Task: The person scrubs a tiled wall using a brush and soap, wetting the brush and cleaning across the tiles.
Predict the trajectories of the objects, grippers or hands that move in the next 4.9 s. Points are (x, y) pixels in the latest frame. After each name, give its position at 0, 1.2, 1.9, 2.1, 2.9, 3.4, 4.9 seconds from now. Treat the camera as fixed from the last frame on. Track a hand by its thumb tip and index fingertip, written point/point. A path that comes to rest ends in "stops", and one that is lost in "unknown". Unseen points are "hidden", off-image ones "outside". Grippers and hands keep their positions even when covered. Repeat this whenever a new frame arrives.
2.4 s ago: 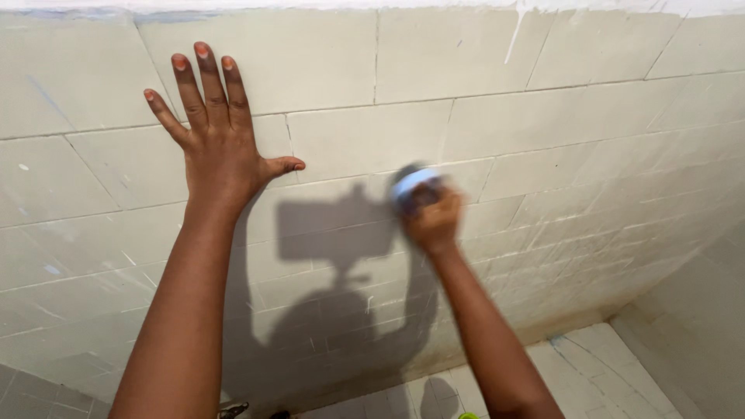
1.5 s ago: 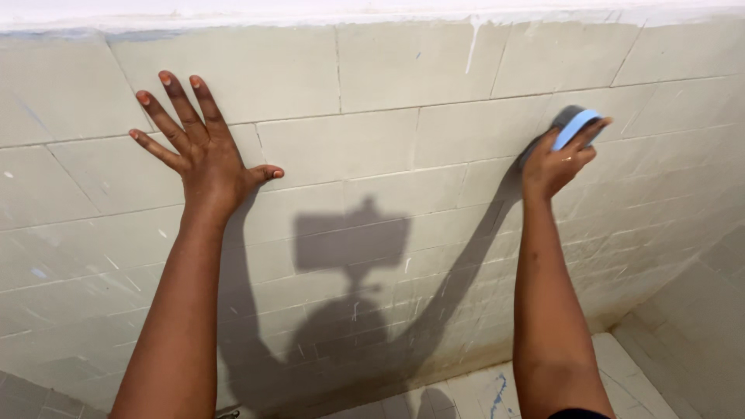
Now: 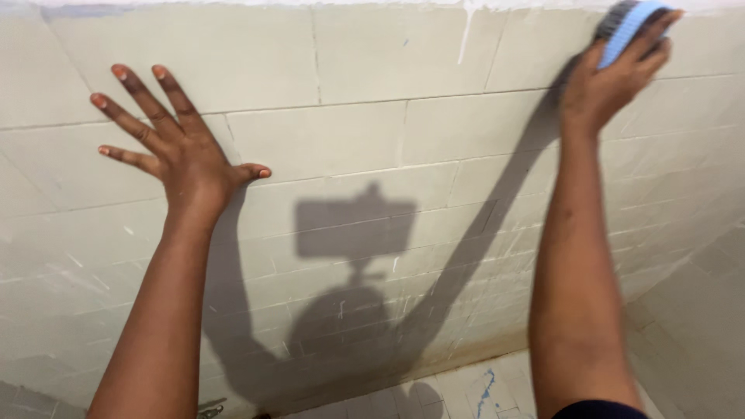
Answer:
light blue scrub brush: (629, 30) (376, 68) (391, 94) (534, 138) (479, 187) (407, 135) (139, 69)
left hand: (270, 166)/(152, 74) (277, 170)/(180, 85) (292, 179)/(214, 95) (342, 192)/(327, 100) (366, 189)/(378, 126) (354, 214)/(368, 139) (202, 247)/(131, 178)
right hand: (596, 56)/(663, 21) (361, 89)/(406, 64) (377, 120)/(404, 81) (509, 152)/(562, 132) (462, 195)/(481, 185) (410, 154)/(430, 127) (149, 106)/(135, 56)

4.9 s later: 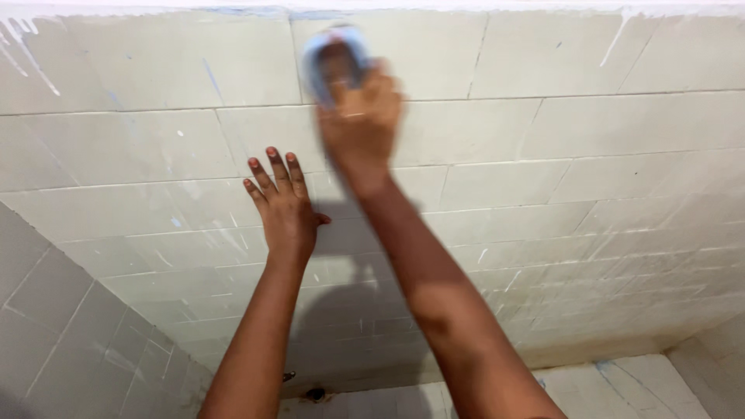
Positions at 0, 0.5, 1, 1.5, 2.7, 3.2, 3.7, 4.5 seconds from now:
light blue scrub brush: (335, 62) (515, 141) (386, 213) (564, 177) outside (721, 107) (547, 202) (562, 328)
left hand: (327, 221)/(286, 155) (308, 220)/(275, 154) (326, 219)/(273, 152) (453, 171)/(443, 122) (480, 142)/(493, 102) (452, 173)/(473, 83) (426, 181)/(462, 77) (556, 323)/(528, 293)
right hand: (329, 93)/(341, 51) (487, 151)/(523, 126) (391, 217)/(393, 201) (537, 176)/(587, 167) (741, 45)/outside (687, 111)/outside (528, 213)/(555, 203) (581, 328)/(564, 318)

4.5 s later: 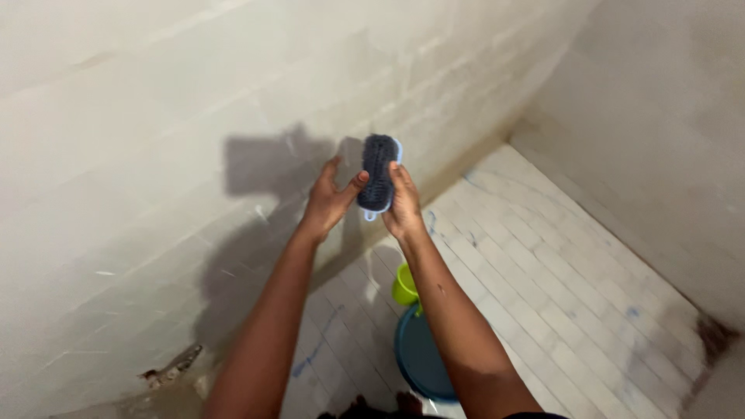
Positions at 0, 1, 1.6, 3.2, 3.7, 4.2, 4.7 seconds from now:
light blue scrub brush: (378, 173) (382, 268) (389, 257) (214, 162) (299, 122) (360, 83) (241, 123)
left hand: (363, 174)/(338, 156) (384, 263)/(383, 263) (392, 252)/(391, 252) (95, 206)/(26, 106) (110, 200)/(41, 102) (90, 236)/(11, 167) (101, 236)/(27, 170)
right hand: (393, 165)/(381, 162) (419, 265)/(413, 267) (435, 268)/(432, 270) (207, 168)/(235, 148) (280, 126)/(312, 122) (340, 92)/(380, 80) (224, 136)/(256, 110)

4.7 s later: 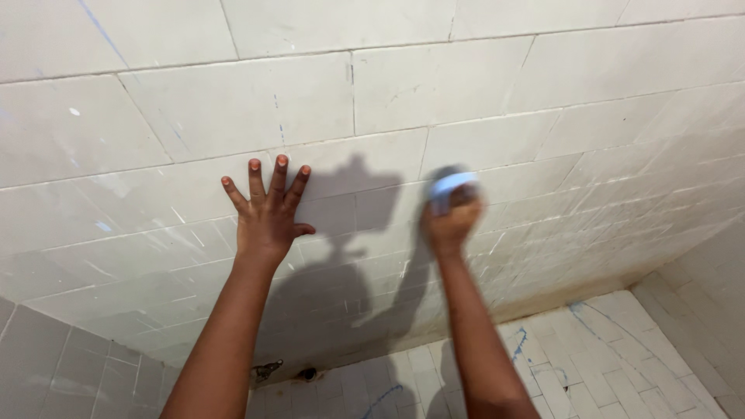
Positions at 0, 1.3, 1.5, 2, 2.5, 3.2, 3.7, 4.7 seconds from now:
light blue scrub brush: (452, 190) (463, 78) (623, 96) (309, 73) (628, 108) (568, 162) (695, 128) outside
left hand: (312, 233)/(307, 169) (309, 218)/(290, 158) (313, 199)/(242, 131) (321, 206)/(254, 135) (322, 205)/(251, 144) (401, 182)/(383, 111) (416, 196)/(437, 119) (418, 197)/(431, 119)
right hand: (434, 194)/(468, 185) (442, 101)/(458, 73) (591, 103)/(653, 85) (317, 96)/(299, 62) (603, 113)/(645, 130) (538, 159)/(577, 153) (669, 129)/(722, 125) (623, 36)/outside

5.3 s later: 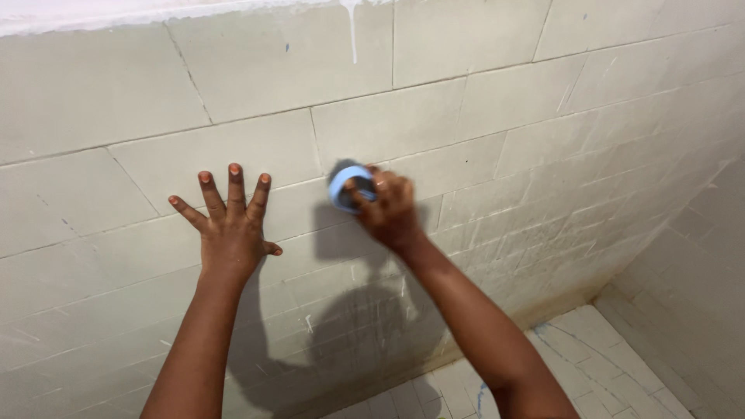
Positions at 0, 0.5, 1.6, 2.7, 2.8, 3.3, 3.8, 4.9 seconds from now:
light blue scrub brush: (352, 186) (457, 162) (244, 180) outside outside outside outside outside
left hand: (283, 251)/(267, 175) (281, 254)/(265, 178) (19, 356)/outside outside outside outside outside outside
right hand: (371, 183)/(364, 164) (439, 173)/(476, 160) (231, 193)/(256, 165) outside outside outside outside outside

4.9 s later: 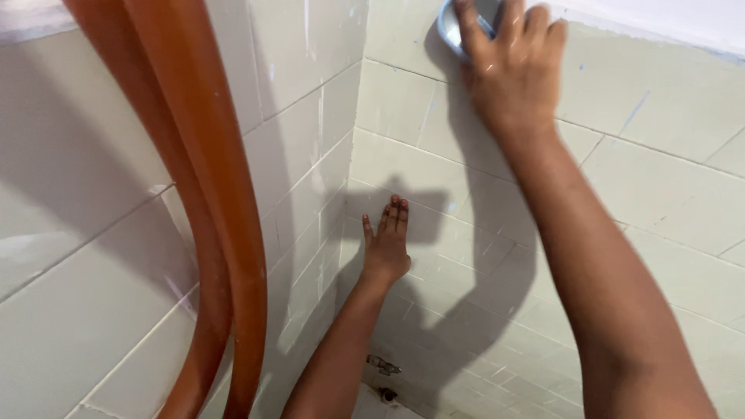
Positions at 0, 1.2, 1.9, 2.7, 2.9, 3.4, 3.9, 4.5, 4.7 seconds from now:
light blue scrub brush: (468, 26) (458, 12) (364, 145) (407, 221) (424, 225) (482, 241) (505, 177) (742, 277) (597, 209)
left hand: (397, 255)/(400, 203) (389, 253)/(397, 205) (395, 262)/(400, 213) (382, 239)/(376, 213) (396, 245)/(394, 215) (422, 238)/(433, 198) (423, 243)/(438, 206) (432, 215)/(428, 166) (424, 219)/(431, 170)
right hand: (477, 63)/(468, 15) (459, 37)/outside (372, 167)/(350, 141) (419, 233)/(396, 219) (438, 241)/(416, 227) (477, 253)/(481, 238) (504, 189)/(499, 170) (707, 282)/outside (565, 215)/(624, 211)

